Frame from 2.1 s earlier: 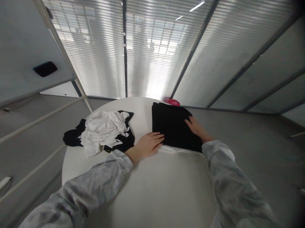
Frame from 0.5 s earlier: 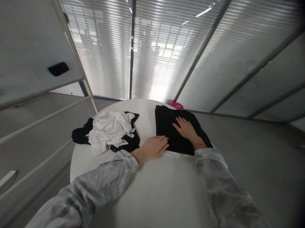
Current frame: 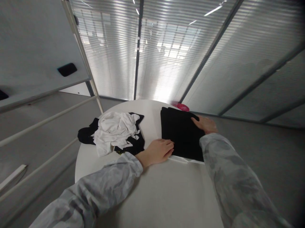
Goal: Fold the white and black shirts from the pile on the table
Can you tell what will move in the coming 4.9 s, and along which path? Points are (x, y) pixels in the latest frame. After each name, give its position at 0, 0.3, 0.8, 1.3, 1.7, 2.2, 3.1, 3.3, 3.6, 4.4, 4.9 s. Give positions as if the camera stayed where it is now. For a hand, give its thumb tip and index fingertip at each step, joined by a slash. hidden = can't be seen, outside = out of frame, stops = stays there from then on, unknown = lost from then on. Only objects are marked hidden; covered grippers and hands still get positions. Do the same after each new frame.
plain black shirt: (183, 132) (185, 133) (185, 131) (185, 133) (183, 133) (189, 137) stops
white T-shirt: (116, 130) (116, 130) (116, 130) (116, 130) (116, 130) (116, 130) (113, 125) (119, 126) (119, 123) (128, 121) (128, 121)
black shirt with white and yellow print: (132, 146) (132, 146) (132, 146) (132, 146) (132, 146) (132, 146) (132, 146) (128, 148) (130, 143) (137, 142) (136, 144)
left hand: (173, 151)/(175, 148) (173, 150)/(174, 149) (172, 150)/(174, 148) (172, 150)/(172, 149) (172, 150)/(172, 148) (171, 153)/(167, 153) (132, 131)/(130, 128) (118, 126)/(116, 127) (127, 132)/(124, 129) (129, 130)/(125, 130) (127, 131)/(127, 129)
right hand: (192, 118)/(197, 119) (200, 118)/(200, 117) (202, 118)/(207, 114) (205, 119)/(206, 119) (186, 118)/(185, 114) (176, 123)/(176, 116) (153, 153)/(152, 141) (129, 161)/(132, 150) (143, 151)/(139, 152) (144, 151)/(143, 142) (142, 151)/(142, 141)

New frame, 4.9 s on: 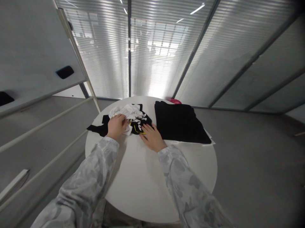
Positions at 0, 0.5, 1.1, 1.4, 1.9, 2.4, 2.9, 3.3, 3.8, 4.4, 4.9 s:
white T-shirt: (127, 115) (137, 120) (150, 123) (148, 126) (149, 126) (151, 126) (143, 125) (144, 125) (148, 127) (144, 125) (149, 126)
black shirt with white and yellow print: (135, 127) (114, 123) stops
left hand: (127, 120)/(127, 118) (141, 128)/(143, 125) (139, 123)/(139, 119) (140, 122)/(138, 121) (145, 131)/(145, 130) (147, 137)/(149, 134) (126, 112)/(126, 117) (128, 113)/(127, 120) (140, 130)/(139, 124) (120, 115)/(119, 117) (136, 123)/(134, 117)
right hand: (140, 134)/(140, 127) (149, 129)/(148, 125) (169, 123)/(168, 119) (162, 128)/(160, 121) (166, 125)/(163, 121) (168, 124)/(167, 123) (167, 125)/(166, 123) (164, 125)/(163, 123) (167, 123)/(167, 123) (177, 121)/(176, 120) (175, 120)/(173, 121)

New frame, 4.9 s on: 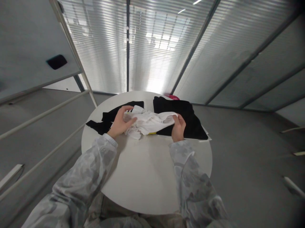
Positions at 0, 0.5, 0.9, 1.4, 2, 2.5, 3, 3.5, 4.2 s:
white T-shirt: (147, 121) (143, 120) (142, 120) (144, 123) (142, 120) (144, 109) (146, 114) (144, 129) (144, 133)
left hand: (133, 117)/(132, 111) (131, 116)/(130, 114) (133, 125)/(136, 122) (139, 116)/(141, 112) (129, 101)/(127, 104) (126, 81)/(125, 83) (141, 130)/(144, 122) (125, 132)/(124, 133) (122, 127)/(118, 129)
right hand: (174, 115)/(172, 116) (157, 125)/(158, 118) (152, 127)/(148, 119) (162, 112)/(158, 111) (156, 108)/(159, 108) (171, 89)/(173, 90) (159, 116)/(161, 115) (169, 140)/(169, 139) (162, 126)/(165, 129)

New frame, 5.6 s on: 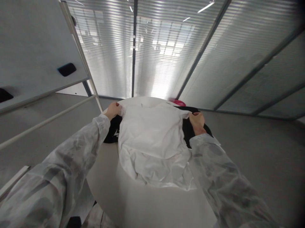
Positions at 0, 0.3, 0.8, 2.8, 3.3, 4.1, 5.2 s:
white T-shirt: (152, 141) (152, 143) (154, 143) (149, 155) (149, 156) (148, 156) (151, 156)
left hand: (122, 107)/(120, 107) (137, 120)/(137, 113) (139, 166)/(143, 156) unknown
right hand: (191, 114)/(193, 113) (171, 120)/(172, 115) (164, 156)/(166, 154) (174, 116)/(177, 110) (164, 118)/(165, 112) (153, 109)/(152, 106) (137, 123)/(137, 124)

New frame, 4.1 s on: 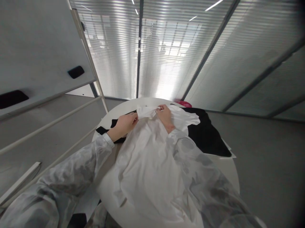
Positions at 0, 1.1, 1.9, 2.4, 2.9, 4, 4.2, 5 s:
white T-shirt: (153, 158) (156, 158) (159, 159) (159, 159) (160, 160) (157, 160) (155, 160) (152, 159)
left hand: (137, 121)/(136, 121) (129, 151)/(130, 148) (149, 218)/(160, 212) (147, 216)/(151, 212) (139, 181)/(132, 179) (123, 181)/(118, 182) (138, 141)/(132, 142) (142, 121)/(139, 123)
right hand: (158, 110)/(158, 108) (142, 124)/(142, 125) (148, 124)/(146, 124) (155, 122)/(153, 117) (160, 117)/(158, 116) (161, 121)/(161, 117) (155, 129)/(154, 129) (151, 150)/(152, 152)

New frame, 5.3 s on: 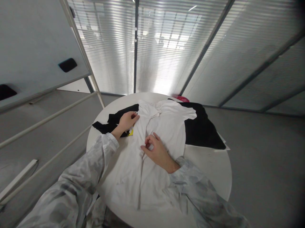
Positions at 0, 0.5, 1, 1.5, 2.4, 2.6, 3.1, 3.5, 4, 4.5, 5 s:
left hand: (139, 116)/(136, 118) (139, 116)/(137, 118) (137, 117)/(135, 118) (134, 117)/(133, 118) (134, 117)/(132, 117) (134, 118)/(133, 118) (140, 121)/(141, 116) (146, 128)/(147, 124) (145, 126)/(145, 123) stops
right hand: (142, 147)/(147, 145) (147, 152)/(146, 152) (145, 141)/(144, 141) (141, 102)/(144, 101) (143, 112)/(144, 106) (144, 116)/(147, 109) (160, 129)/(161, 121) (165, 121)/(165, 118) (155, 111)/(155, 112) (153, 117)/(151, 111) (152, 109)/(149, 108)

